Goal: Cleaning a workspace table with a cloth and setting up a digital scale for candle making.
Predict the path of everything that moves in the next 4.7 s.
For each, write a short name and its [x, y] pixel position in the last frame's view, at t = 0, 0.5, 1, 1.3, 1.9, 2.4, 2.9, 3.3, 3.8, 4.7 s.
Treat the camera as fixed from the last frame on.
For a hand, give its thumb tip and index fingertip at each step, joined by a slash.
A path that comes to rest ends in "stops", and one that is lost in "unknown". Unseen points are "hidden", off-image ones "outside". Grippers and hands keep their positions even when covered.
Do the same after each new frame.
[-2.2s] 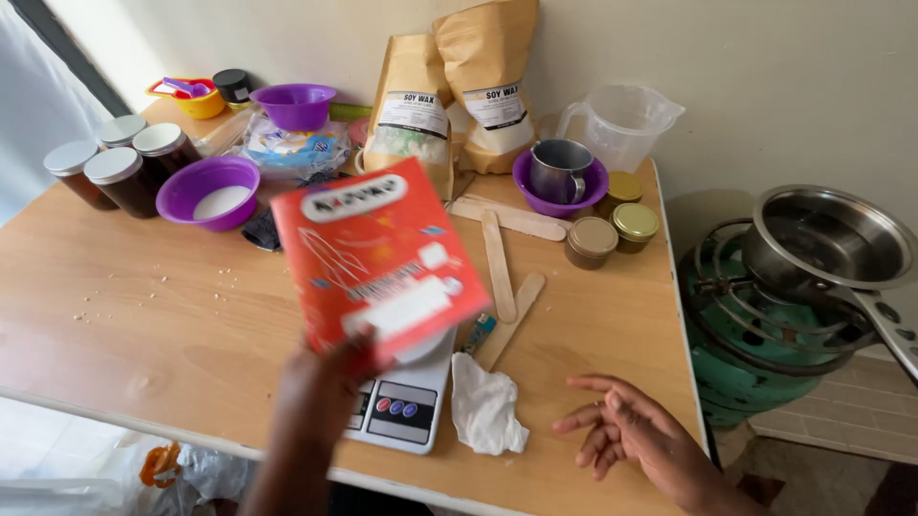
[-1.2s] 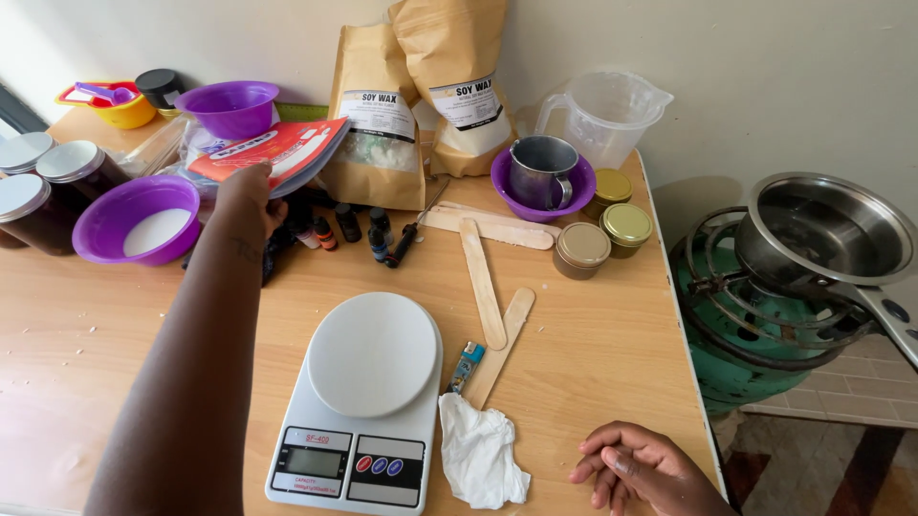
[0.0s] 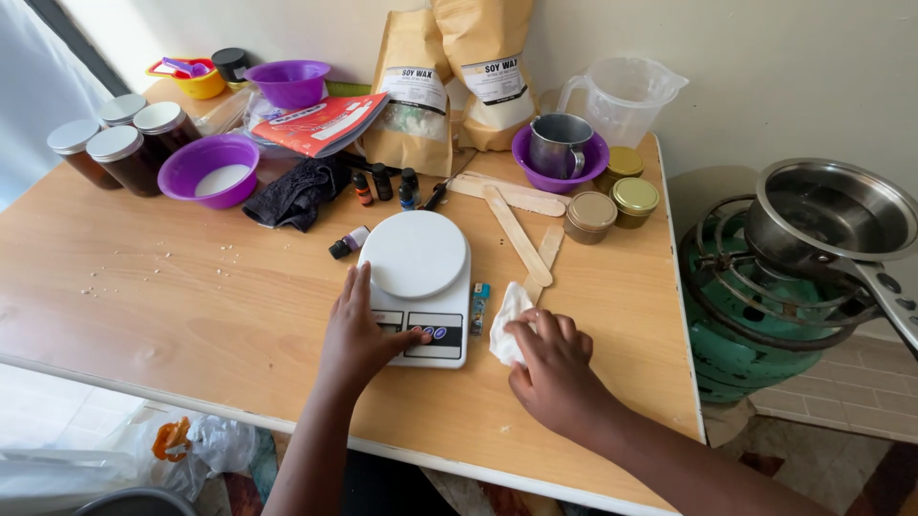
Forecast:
white digital scale: [412, 287] [423, 284] [423, 284] [423, 284] [423, 284] [423, 284] [423, 284] [426, 282] [432, 286] [436, 281]
white tissue: [511, 324] [538, 292] stops
small bottle with pale purple label: [349, 242] [352, 240] [367, 206] [386, 199] [392, 206] stops
left hand: [427, 339]/[363, 263] [349, 262]/[335, 239] [371, 211]/[360, 200] [387, 206]/[381, 195] unknown
right hand: [518, 370]/[505, 337] [470, 369]/[463, 323] [469, 373]/[454, 339] [468, 377]/[455, 345] [463, 385]/[461, 346] [458, 386]/[461, 347] [463, 370]/[463, 328] [453, 342]/[490, 288] [487, 310]/[508, 278] [504, 298]/[502, 291]

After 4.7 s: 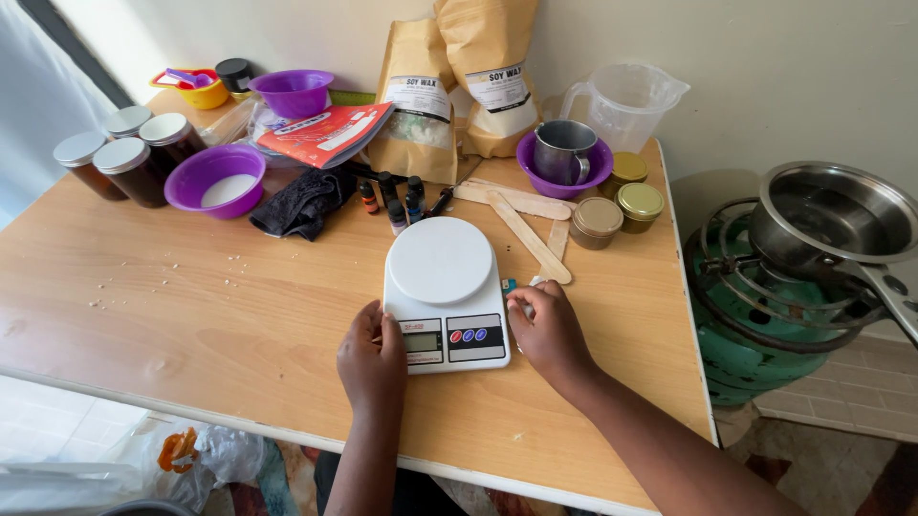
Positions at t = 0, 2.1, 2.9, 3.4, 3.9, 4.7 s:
white digital scale: [445, 292] [452, 291] [455, 293] [459, 290] [458, 294] [427, 299]
right hand: [512, 308]/[510, 300] [497, 309]/[512, 278] [502, 308]/[515, 278] [496, 325]/[513, 283] [498, 327]/[513, 284] [491, 335]/[497, 298]

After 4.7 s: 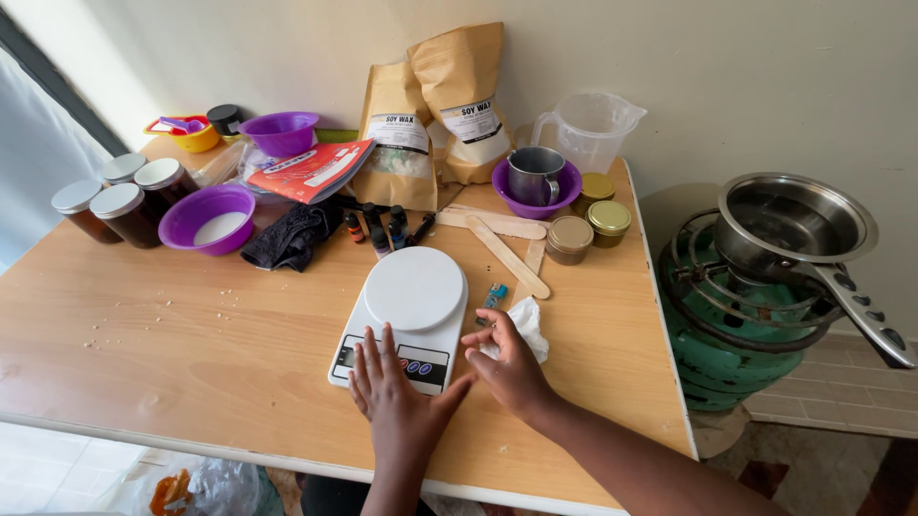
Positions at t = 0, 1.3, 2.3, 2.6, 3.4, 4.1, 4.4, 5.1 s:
white tissue: [525, 327] [525, 327] [525, 327] [497, 338] [516, 282] [546, 276] [544, 269] [553, 289]
left hand: [473, 377]/[383, 325] [421, 359]/[358, 348] [422, 362]/[359, 348] [429, 363]/[369, 339] [538, 330]/[526, 288] [516, 265]/[529, 282] [524, 267]/[528, 288] [497, 263]/[524, 294]
right hand: [472, 352]/[476, 316] [474, 352]/[474, 326] [477, 354]/[474, 328] [478, 354]/[499, 299] [530, 315]/[510, 308] [580, 259]/[568, 245] [549, 275]/[552, 259] [524, 309]/[507, 254]

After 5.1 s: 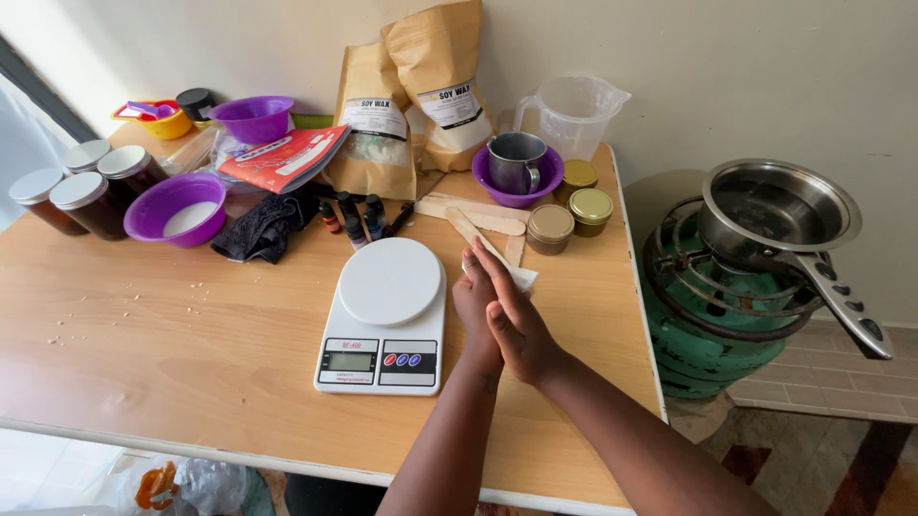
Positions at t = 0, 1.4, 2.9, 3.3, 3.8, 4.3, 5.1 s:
white tissue: [522, 281] [504, 269] [507, 265] [519, 271] [515, 262] [519, 272] [493, 258]
left hand: [469, 254]/[497, 286] [477, 244]/[494, 220] [495, 245]/[506, 232] [509, 251]/[501, 251] [504, 247]/[496, 232] [529, 257]/[517, 259] [512, 249]/[524, 235]
right hand: [488, 303]/[473, 246] [511, 263]/[502, 243] [511, 265]/[508, 255] [539, 261]/[541, 254] [513, 260]/[523, 247] [535, 253]/[536, 251] [511, 261]/[497, 288]

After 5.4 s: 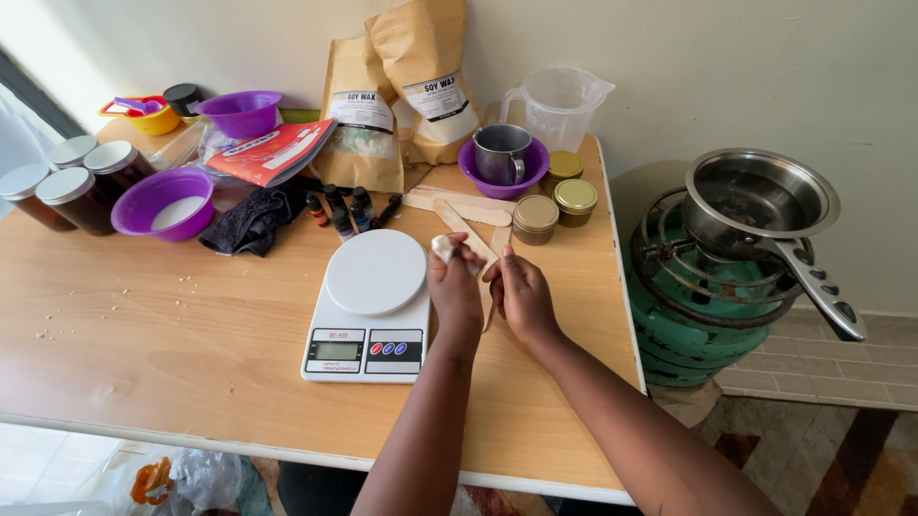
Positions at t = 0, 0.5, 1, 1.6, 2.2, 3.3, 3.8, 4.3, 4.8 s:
white tissue: [445, 248] hidden hidden [495, 259] [489, 250] stops
dark cloth: [250, 221] [250, 221] [250, 221] [250, 221] [250, 221] [188, 201] [365, 282] [605, 446] [590, 397]
left hand: [461, 248]/[464, 237] [451, 244]/[471, 256] [471, 247]/[459, 238] [420, 313]/[391, 289] [384, 349]/[312, 326] [109, 161]/[133, 194] [260, 160]/[274, 154] [590, 164]/[596, 158] [400, 210]/[411, 206]
right hand: [508, 248]/[488, 280] [510, 249]/[491, 273] [490, 257]/[489, 251] [509, 246]/[500, 251] [470, 287]/[462, 267] [477, 291]/[467, 288] [492, 290]/[490, 216] [666, 379]/[641, 291] [749, 343]/[737, 346]

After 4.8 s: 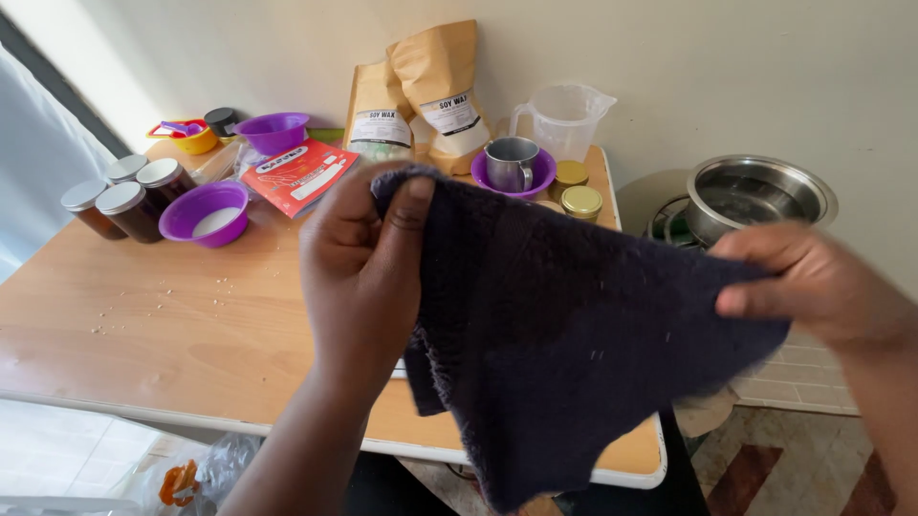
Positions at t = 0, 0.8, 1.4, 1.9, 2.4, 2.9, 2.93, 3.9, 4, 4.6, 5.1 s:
white tissue: [497, 244] [497, 244] [505, 243] [274, 258] [243, 252] stops
dark cloth: [574, 330] [563, 385] [551, 360] [550, 361] [550, 361] [550, 361] [550, 361] [550, 361] [550, 361] [548, 360] [538, 364]
blue lighter: [473, 276] [473, 276] [473, 276] [473, 276] [473, 276] [473, 276] [473, 276] [473, 276] [473, 276] [473, 281] [476, 238]
wooden stick: [473, 230] [473, 230] [473, 230] [473, 230] [488, 240] [460, 203] [458, 202] [466, 205] stops
wooden stick: [498, 282] [498, 282] [498, 282] [498, 282] [498, 282] [498, 282] [498, 282] [491, 233] [470, 236] [476, 211] [476, 211]
left hand: [419, 181]/[428, 179] [585, 443]/[556, 360] [500, 252]/[496, 239] [277, 255]/[253, 243] [492, 268]/[501, 257] [494, 245]/[499, 243] [494, 243]/[496, 240] [480, 238]/[465, 236] [464, 234]/[456, 243] [489, 260]/[465, 247] [486, 232]/[470, 241]
right hand: [722, 303]/[714, 309] [556, 398]/[577, 342] [550, 345]/[538, 298] [551, 345]/[538, 301] [550, 342]/[539, 300] [552, 340]/[541, 301] [552, 340]/[541, 302] [556, 338]/[544, 302] [554, 338]/[544, 302] [561, 318]/[567, 268] [512, 318]/[558, 272]

